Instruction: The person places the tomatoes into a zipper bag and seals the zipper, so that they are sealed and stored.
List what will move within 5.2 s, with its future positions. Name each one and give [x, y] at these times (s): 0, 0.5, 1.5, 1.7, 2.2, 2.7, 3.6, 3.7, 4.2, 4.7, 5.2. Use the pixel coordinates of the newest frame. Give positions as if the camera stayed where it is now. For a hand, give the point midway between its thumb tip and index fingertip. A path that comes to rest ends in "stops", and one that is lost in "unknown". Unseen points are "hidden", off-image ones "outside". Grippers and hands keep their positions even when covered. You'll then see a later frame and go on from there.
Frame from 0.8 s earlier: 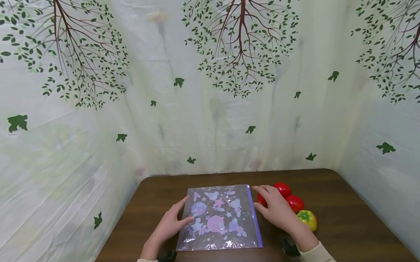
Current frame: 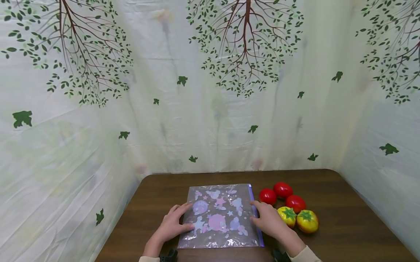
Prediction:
clear patterned zipper bag: [220, 215] [220, 215] [220, 213] [220, 213] [220, 211] [220, 210] [219, 211] [220, 211] [212, 211] stops
left hand: [188, 214] [188, 216] [187, 214] [187, 214] [184, 213] [187, 208] [224, 192] [227, 192] [237, 192] stops
right hand: [243, 211] [245, 212] [246, 206] [246, 204] [246, 200] [243, 197] [243, 193] [242, 193] [239, 193] [238, 193] [244, 189]

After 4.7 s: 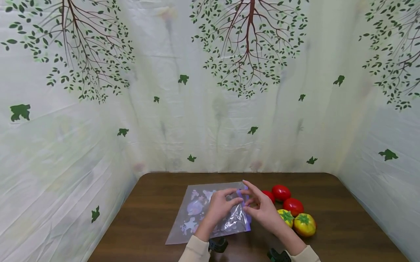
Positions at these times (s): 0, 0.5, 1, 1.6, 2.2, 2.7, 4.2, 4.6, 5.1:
yellow-red tomato with green stem: [285, 218] [285, 218] [285, 218] [285, 218] [285, 218] [280, 221] [279, 217] [277, 209] [275, 200]
left hand: [235, 194] [234, 194] [230, 191] [226, 190] [224, 185] [224, 186] [223, 187] stops
right hand: [236, 194] [243, 190] [260, 186] [266, 196] [270, 213] [269, 220] [267, 217] [265, 207] [263, 200]

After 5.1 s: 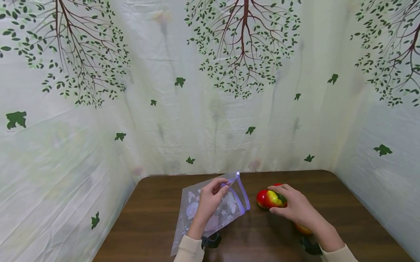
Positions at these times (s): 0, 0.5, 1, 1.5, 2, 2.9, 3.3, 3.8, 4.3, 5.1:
yellow-red tomato with green stem: [274, 199] [268, 189] [263, 188] [256, 191] [250, 195] [202, 206] [200, 208] stops
right hand: [262, 199] [257, 187] [253, 185] [246, 188] [241, 191] [240, 188] [243, 188] [250, 187] [252, 190] [252, 195]

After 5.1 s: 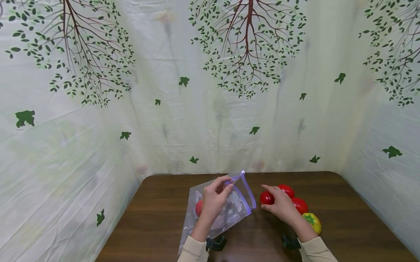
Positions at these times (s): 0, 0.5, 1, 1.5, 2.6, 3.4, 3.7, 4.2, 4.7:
red tomato: [267, 199] [266, 202] [266, 203] [266, 201] [272, 192] [268, 190] [264, 191] [257, 193] [253, 196]
right hand: [256, 196] [256, 200] [256, 203] [256, 200] [261, 190] [258, 189] [255, 189] [248, 191] [244, 194]

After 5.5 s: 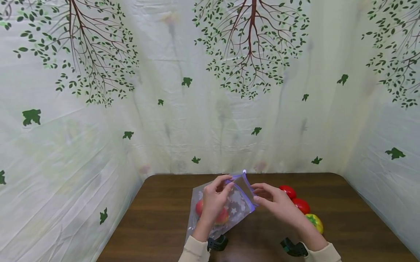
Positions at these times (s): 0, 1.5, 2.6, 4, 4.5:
right hand: [246, 192] [281, 190] [287, 201] [289, 200] [289, 196]

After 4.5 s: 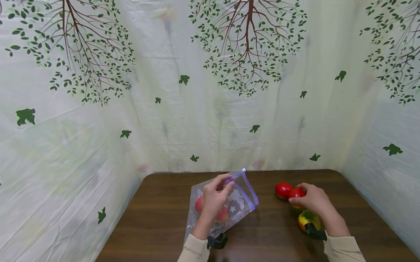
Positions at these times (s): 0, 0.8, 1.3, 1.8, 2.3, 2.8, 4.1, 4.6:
red tomato: [297, 196] [295, 191] [292, 188] [284, 188] [276, 188] [264, 187] [237, 204] [232, 206]
right hand: [287, 194] [284, 188] [279, 185] [273, 184] [265, 184] [254, 184] [238, 185] [241, 186]

